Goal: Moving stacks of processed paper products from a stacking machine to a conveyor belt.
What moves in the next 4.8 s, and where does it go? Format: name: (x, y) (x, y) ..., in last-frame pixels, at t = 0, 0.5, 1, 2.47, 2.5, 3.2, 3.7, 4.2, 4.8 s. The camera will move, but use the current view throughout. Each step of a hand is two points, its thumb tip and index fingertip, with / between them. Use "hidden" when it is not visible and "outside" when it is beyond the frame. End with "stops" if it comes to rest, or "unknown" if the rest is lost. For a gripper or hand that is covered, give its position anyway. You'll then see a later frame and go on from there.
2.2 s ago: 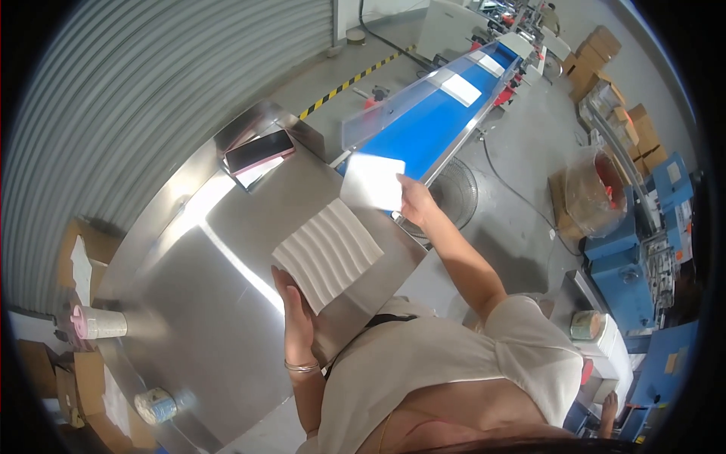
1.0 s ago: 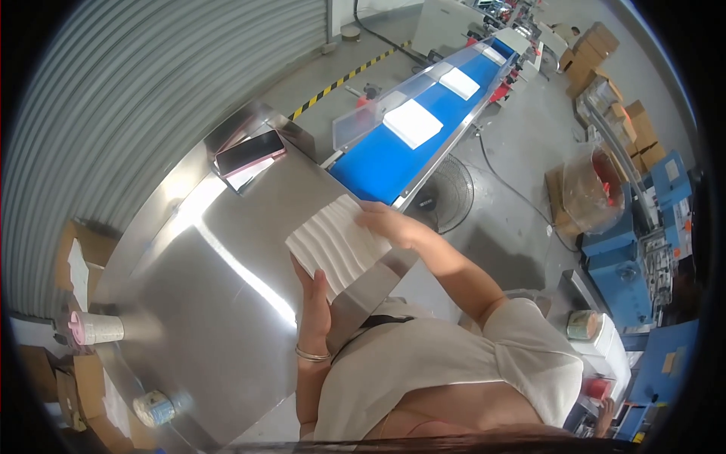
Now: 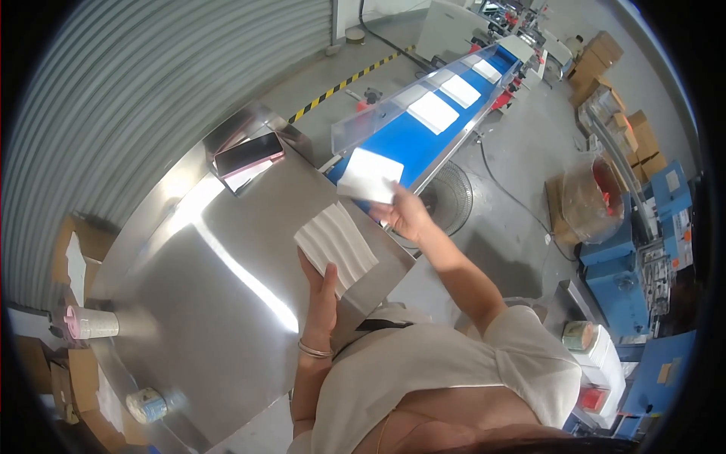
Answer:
short row of white folded napkins: (336, 247) (343, 243) (363, 235) (272, 253) (271, 256) (329, 244) (369, 172) (503, 268) hidden
white napkin bundle: (370, 176) (413, 125) (413, 125) hidden hidden hidden hidden hidden hidden
white napkin bundle: hidden hidden hidden (362, 242) (356, 245) (413, 145) (413, 145) (413, 145) hidden
left hand: (330, 263)/(304, 245) (338, 259)/(308, 242) (350, 251)/(322, 233) (268, 272)/(260, 253) (264, 275)/(255, 256) (320, 248)/(321, 225) (372, 173)/(359, 151) (518, 351)/(528, 331) (546, 334)/(546, 311)
right hand: (388, 187)/(375, 185) (356, 223)/(352, 216) (353, 224)/(350, 229) (350, 232)/(348, 212) (355, 234)/(358, 217) (374, 288)/(375, 272) (427, 383)/(426, 374) (431, 446)/(426, 444) (454, 445)/(450, 441)

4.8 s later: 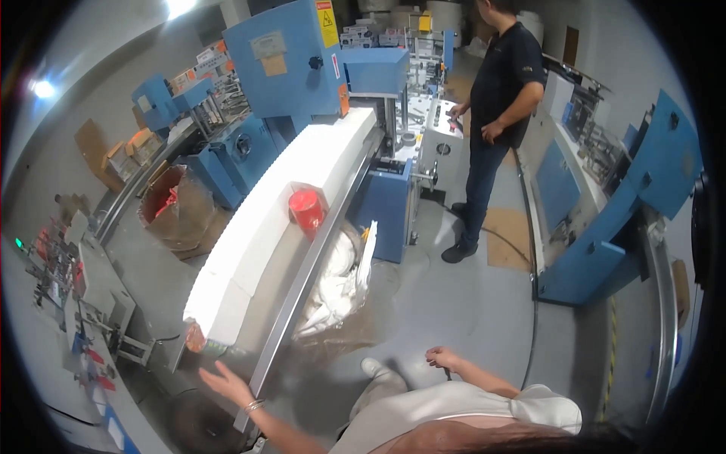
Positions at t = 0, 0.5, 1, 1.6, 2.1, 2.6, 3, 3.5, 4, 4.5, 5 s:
long row of white folded napkins: (252, 242) (252, 242) (251, 227) (254, 225) (255, 232) (254, 232) (250, 231) (253, 241) (249, 249) (252, 242) (254, 239)
tin can with orange patterned lid: (202, 339) (216, 344) (231, 349) (242, 342) stops
left hand: (218, 363)/(200, 369) (196, 336)/(194, 337) (209, 334)/(202, 345) (210, 303)/(186, 316) (207, 303)/(184, 314) (202, 309)/(179, 319) (206, 296)/(183, 311) (217, 275)/(193, 297) (223, 291)/(189, 303) (220, 291)/(197, 297) (225, 296)/(199, 303)
right hand: (426, 353)/(426, 352) (373, 255)/(373, 249) (302, 234)/(304, 227) (295, 160)/(296, 159) (296, 159)/(298, 159) (291, 159)/(289, 154) (276, 179)/(274, 163) (273, 194)/(273, 168) (284, 198)/(273, 170) (277, 197)/(275, 177) (278, 194)/(273, 174)

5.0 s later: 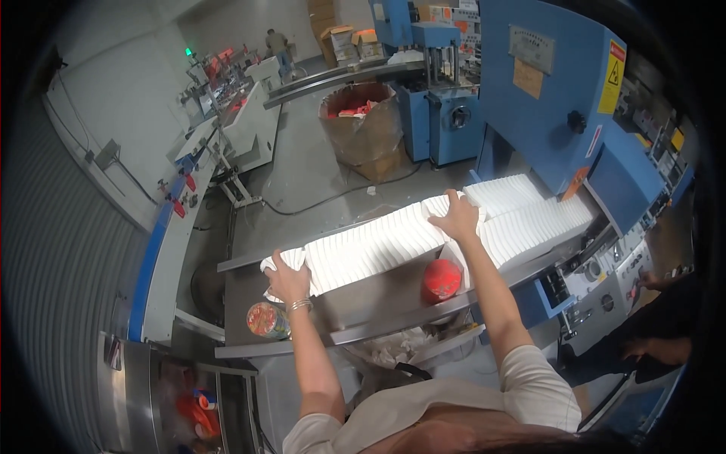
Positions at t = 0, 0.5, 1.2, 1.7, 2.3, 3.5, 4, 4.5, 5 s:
long row of white folded napkins: (369, 246) (363, 236) (177, 373) (150, 399) (140, 400) (141, 393) (141, 387) stops
white napkin bundle: hidden hidden hidden hidden hidden (121, 341) (92, 293) stops
white napkin bundle: hidden hidden hidden hidden hidden hidden hidden (137, 340) (125, 307)
left hand: (302, 266)/(277, 251) (272, 267)/(243, 258) (160, 424)/(141, 427) (156, 450)/outside (138, 434)/(136, 445) (137, 447)/outside (132, 441)/(131, 449) unknown
right hand: (434, 219)/(447, 194) (432, 203)/(455, 180) (211, 324)/(210, 297) (151, 358)/(142, 339) (140, 367)/(136, 351) (139, 338)/(144, 330) (133, 347)/(143, 345) (143, 337)/(146, 332) (134, 341)/(145, 339)

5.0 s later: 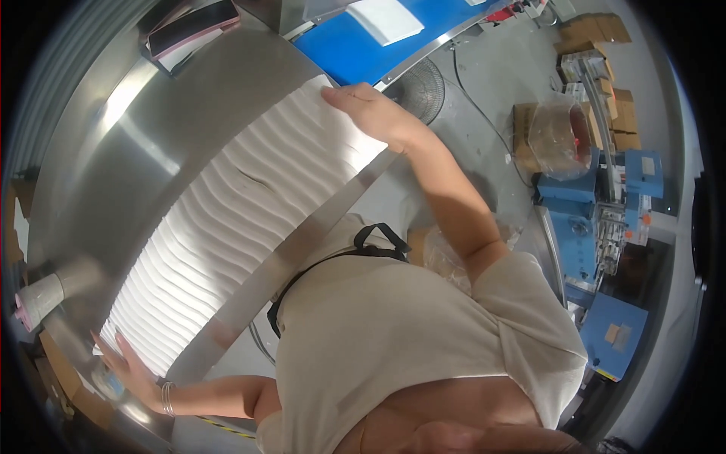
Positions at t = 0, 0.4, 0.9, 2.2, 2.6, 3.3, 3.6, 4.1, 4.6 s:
long row of white folded napkins: (230, 221) (225, 230) (221, 233) (234, 220) (226, 226) (228, 225) (229, 227) (240, 218) (239, 222)
white napkin bundle: hidden (350, 74) outside outside outside hidden hidden hidden hidden
white napkin bundle: hidden hidden hidden (348, 84) outside outside outside outside hidden
white napkin bundle: hidden hidden hidden hidden hidden (354, 100) (348, 37) stops
left hand: (115, 335)/(93, 333) (119, 332)/(95, 332) (124, 327)/(97, 325) (139, 312)/(103, 311) (143, 308)/(106, 308) (152, 303)/(111, 303) (158, 300)/(114, 300) (165, 295)/(119, 296) (171, 294)/(122, 294)
right hand: (319, 103)/(323, 104) (370, 68)/(356, 69) (346, 103)/(338, 85) (366, 73)/(354, 72) (335, 101)/(329, 91) (355, 83)/(343, 77) (336, 103)/(339, 103) (363, 74)/(349, 78) (372, 73)/(354, 72)

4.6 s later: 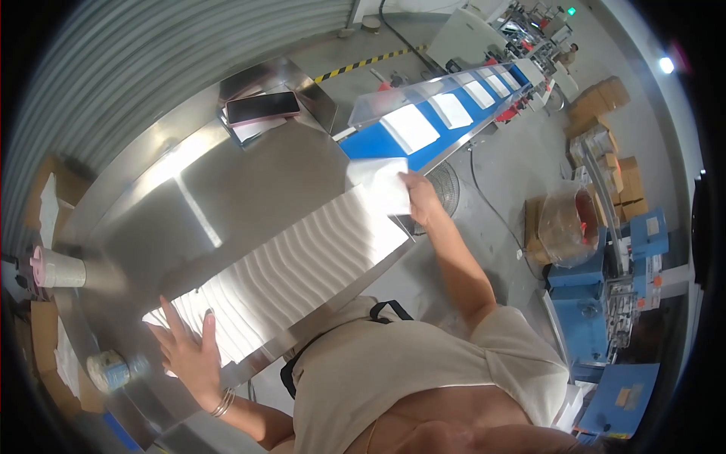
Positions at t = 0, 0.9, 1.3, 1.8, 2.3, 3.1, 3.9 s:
long row of white folded napkins: (281, 276) (284, 273) (290, 272) (291, 269) (294, 269) (297, 269) (301, 268)
white napkin bundle: (380, 185) (428, 116) (428, 116) hidden hidden hidden hidden
white napkin bundle: hidden hidden (379, 166) (402, 132) (402, 132) hidden hidden
left hand: (208, 317)/(161, 301) (226, 321)/(176, 301) (231, 318)/(181, 297) (241, 321)/(189, 298) (249, 324)/(198, 297) (256, 326)/(207, 296) (265, 333)/(222, 295)
right hand: (398, 175)/(384, 173) (369, 203)/(365, 198) (399, 170)/(390, 169) (384, 184)/(377, 180) (372, 199)/(365, 193) (381, 190)/(374, 189) (392, 176)/(382, 178)

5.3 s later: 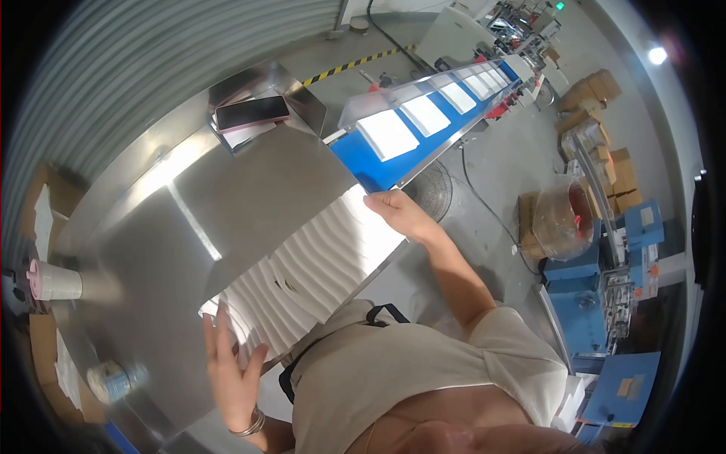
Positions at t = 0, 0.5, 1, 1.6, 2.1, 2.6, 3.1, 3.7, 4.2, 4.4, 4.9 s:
long row of white folded napkins: (302, 272) (300, 277) (303, 275) (306, 278) (312, 268) (314, 268) (313, 269) (279, 273) (302, 271) (315, 262) (311, 247)
white napkin bundle: hidden hidden (375, 177) (407, 128) (407, 128) hidden hidden hidden hidden hidden hidden
white napkin bundle: hidden hidden hidden (369, 184) (410, 122) (410, 122) hidden hidden hidden hidden hidden
white napkin bundle: hidden hidden hidden hidden hidden hidden (366, 159) (457, 107) stops
white napkin bundle: hidden hidden hidden hidden hidden hidden hidden hidden (371, 203) (373, 146) (399, 132)
left hand: (261, 348)/(221, 308) (211, 337)/(211, 315) (226, 328)/(209, 305) (235, 320)/(215, 298) (248, 317)/(226, 289) (256, 313)/(231, 289) (258, 314)/(233, 295) (210, 287)/(207, 274) (257, 311)/(235, 288) (266, 303)/(243, 278) (266, 278)/(250, 255)
right hand: (366, 205)/(361, 204) (379, 190)/(370, 199) (398, 179)/(386, 179) (388, 177)/(377, 177) (368, 210)/(361, 198) (365, 207)/(361, 209) (386, 175)/(375, 177) (330, 211)/(323, 210) (360, 195)/(352, 188) (390, 167)/(377, 169) (353, 199)/(347, 201)

